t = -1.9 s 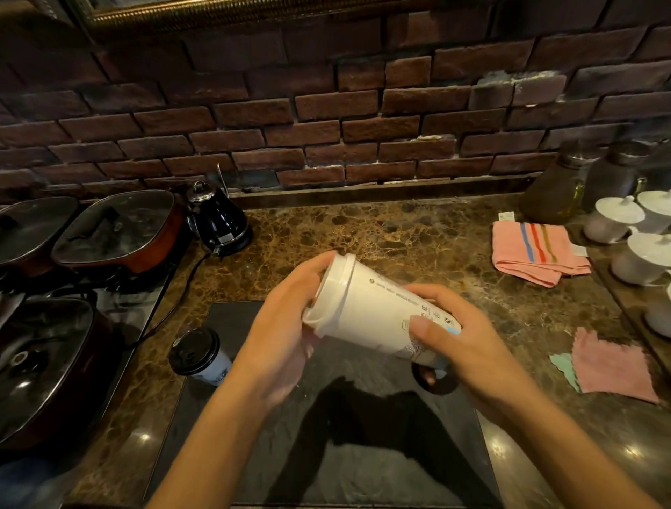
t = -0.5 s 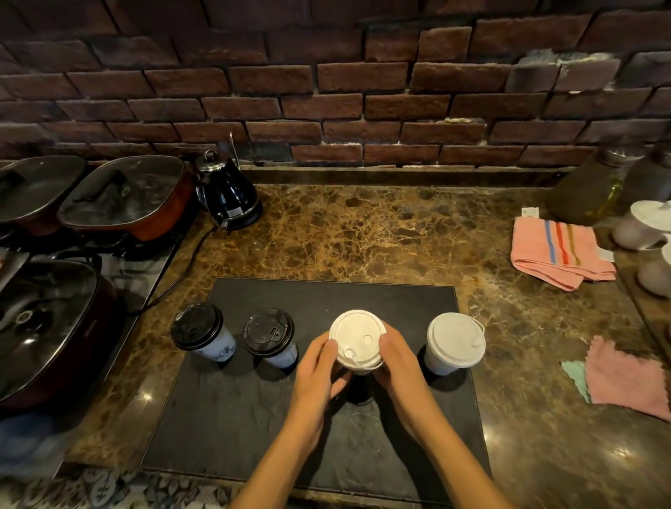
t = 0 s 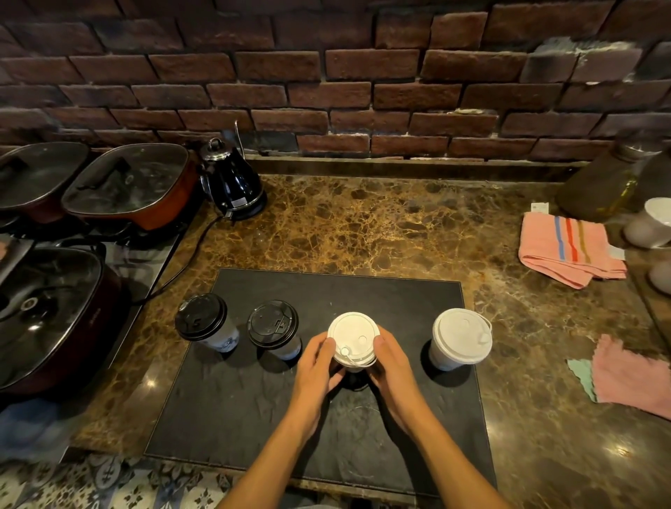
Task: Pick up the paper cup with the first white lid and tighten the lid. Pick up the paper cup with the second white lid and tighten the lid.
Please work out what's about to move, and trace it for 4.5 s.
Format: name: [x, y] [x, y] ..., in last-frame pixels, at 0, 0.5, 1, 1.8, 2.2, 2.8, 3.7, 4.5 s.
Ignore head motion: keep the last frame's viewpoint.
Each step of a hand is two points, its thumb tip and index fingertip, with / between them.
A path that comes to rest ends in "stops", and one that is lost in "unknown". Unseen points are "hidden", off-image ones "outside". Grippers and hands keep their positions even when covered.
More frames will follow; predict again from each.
paper cup with white lid: [353, 343] [367, 347] stops
paper cup with white lid: [459, 340] [459, 340] [459, 340] [465, 326] [454, 309] [417, 328] [486, 300] [500, 283]
left hand: [332, 342]/[339, 337] [347, 404]/[358, 405] [462, 342]/[458, 316] [481, 341]/[483, 301] [422, 263]/[431, 249] [371, 271]/[392, 265] [463, 255]/[474, 259] [465, 244]/[474, 231]
right hand: [371, 341]/[363, 331] [381, 334]/[382, 312] [499, 369]/[521, 336] [443, 350]/[456, 321] [453, 350]/[475, 277] [421, 372]/[422, 298] [536, 291]/[526, 274] [566, 243]/[537, 254]

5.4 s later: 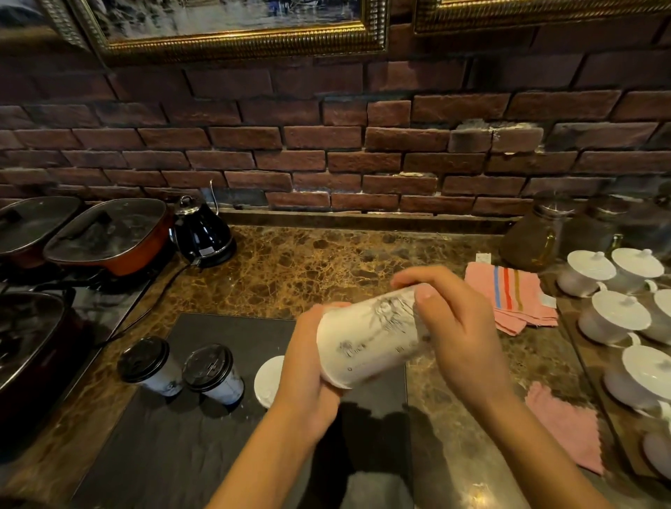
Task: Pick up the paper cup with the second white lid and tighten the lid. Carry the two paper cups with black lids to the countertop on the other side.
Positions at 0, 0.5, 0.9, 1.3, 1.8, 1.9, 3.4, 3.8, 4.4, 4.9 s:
paper cup with white lid: [372, 336] [378, 329] [382, 313] [395, 320] [382, 323] [372, 314] [367, 388] [364, 392] [355, 392] [355, 392]
left hand: [348, 310]/[368, 312] [359, 309]/[385, 306] [313, 252]/[352, 250] [364, 254]/[377, 252] [338, 257]/[371, 253] [342, 235]/[373, 236] [349, 386]/[356, 377] [343, 391]/[343, 381] [294, 385]/[268, 337] [141, 374]/[124, 351]
right hand: [419, 280]/[388, 279] [423, 259]/[391, 267] [419, 302]/[399, 283] [453, 296]/[418, 286] [434, 298]/[403, 295] [421, 294]/[396, 295] [388, 380]/[373, 377] [383, 388]/[370, 384] [340, 377]/[343, 331] [228, 349]/[235, 335]

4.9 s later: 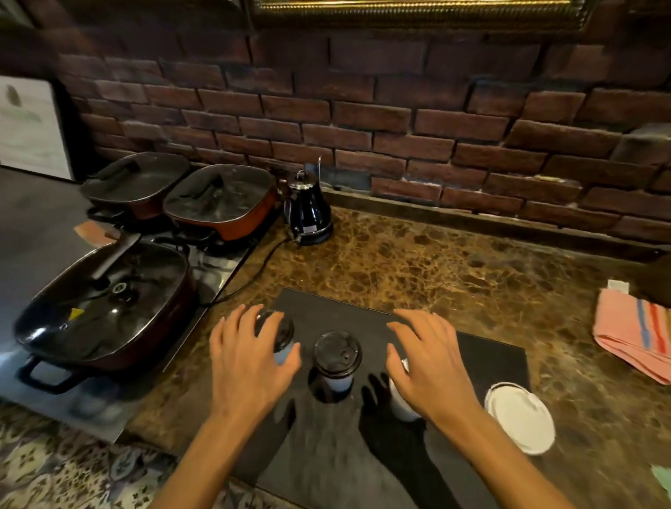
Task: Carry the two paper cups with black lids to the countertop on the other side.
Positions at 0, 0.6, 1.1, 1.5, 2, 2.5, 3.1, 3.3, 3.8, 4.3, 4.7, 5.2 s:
paper cup with black lid: [276, 335] [276, 335] [276, 335] [271, 336] [269, 331] [224, 307] outside outside hidden hidden hidden hidden
paper cup with black lid: [338, 361] [338, 361] [338, 361] [335, 357] [335, 350] [293, 306] [106, 375] outside hidden hidden hidden hidden
left hand: [289, 351]/[273, 324] [238, 358]/[226, 321] [268, 372]/[245, 336] [283, 363]/[260, 324] [285, 357]/[269, 322] [245, 332]/[217, 295] [29, 468]/outside outside unknown
right hand: [392, 346]/[391, 331] [282, 391]/[290, 376] [323, 401]/[350, 384] [310, 381]/[351, 360] [308, 366]/[353, 347] [271, 331]/[310, 298] [106, 424]/[124, 350] outside unknown

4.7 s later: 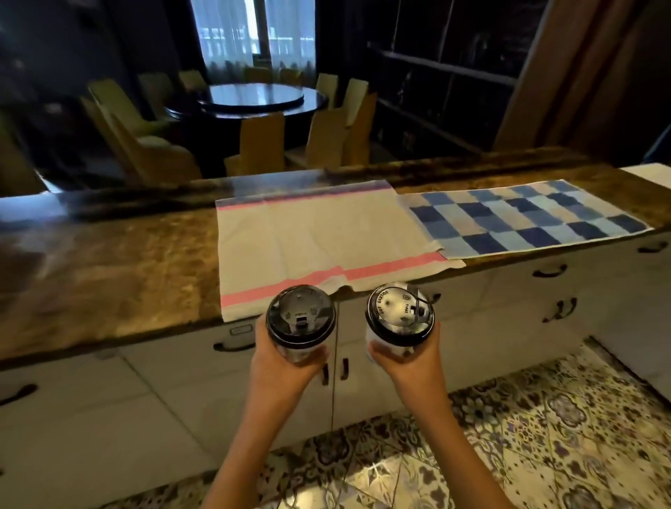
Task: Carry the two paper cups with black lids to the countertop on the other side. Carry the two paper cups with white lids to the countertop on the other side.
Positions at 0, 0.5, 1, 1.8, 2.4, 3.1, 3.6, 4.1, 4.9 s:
paper cup with black lid: [301, 320] [267, 231] [241, 198] [241, 197] [241, 195] [242, 198] hidden hidden hidden
paper cup with black lid: [401, 319] [339, 221] [303, 190] [287, 186] [288, 189] [286, 192] hidden hidden hidden
left hand: [334, 353]/[287, 306] [291, 255]/[256, 224] [261, 214]/[230, 194] [257, 210]/[231, 200] [260, 211]/[228, 198] [282, 261]/[269, 244] [506, 345]/[507, 317] outside unknown
right hand: [367, 349]/[405, 305] [321, 250]/[341, 217] [288, 211]/[306, 188] [274, 203]/[293, 183] [276, 208]/[295, 189] [336, 240]/[345, 222] [560, 368]/[586, 347] unknown

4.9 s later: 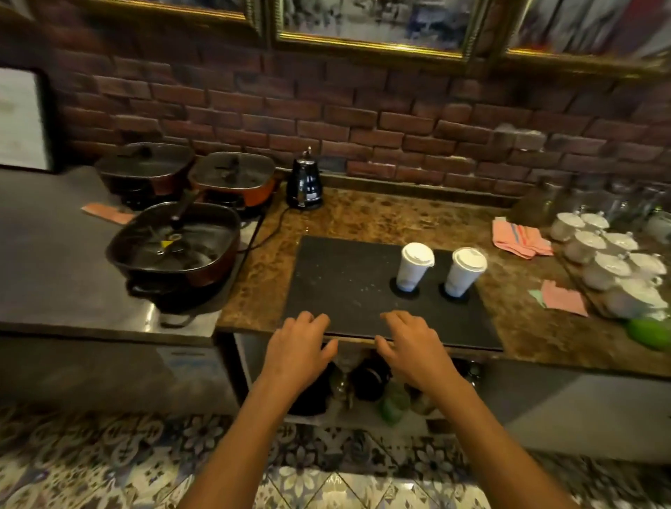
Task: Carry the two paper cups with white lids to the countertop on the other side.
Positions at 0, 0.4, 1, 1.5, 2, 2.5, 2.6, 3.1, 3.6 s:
paper cup with white lid: [414, 267] [414, 267] [414, 267] [412, 264] [410, 263] [398, 251] [392, 250] [319, 265] [92, 436]
paper cup with white lid: [464, 272] [464, 272] [464, 272] [463, 270] [465, 265] [455, 246] [446, 242] [373, 238] [193, 340]
left hand: [337, 337]/[328, 323] [417, 301]/[405, 289] [429, 290]/[409, 275] [434, 277]/[401, 257] [430, 272]/[403, 256] [421, 261]/[390, 245] [416, 259]/[383, 243] [349, 274]/[304, 258] [154, 423]/[45, 446]
right hand: [376, 335]/[382, 313] [451, 307]/[456, 290] [471, 296]/[481, 284] [457, 282]/[474, 262] [456, 271]/[469, 253] [447, 254]/[460, 236] [440, 254]/[453, 232] [374, 258]/[377, 222] [191, 391]/[191, 321]

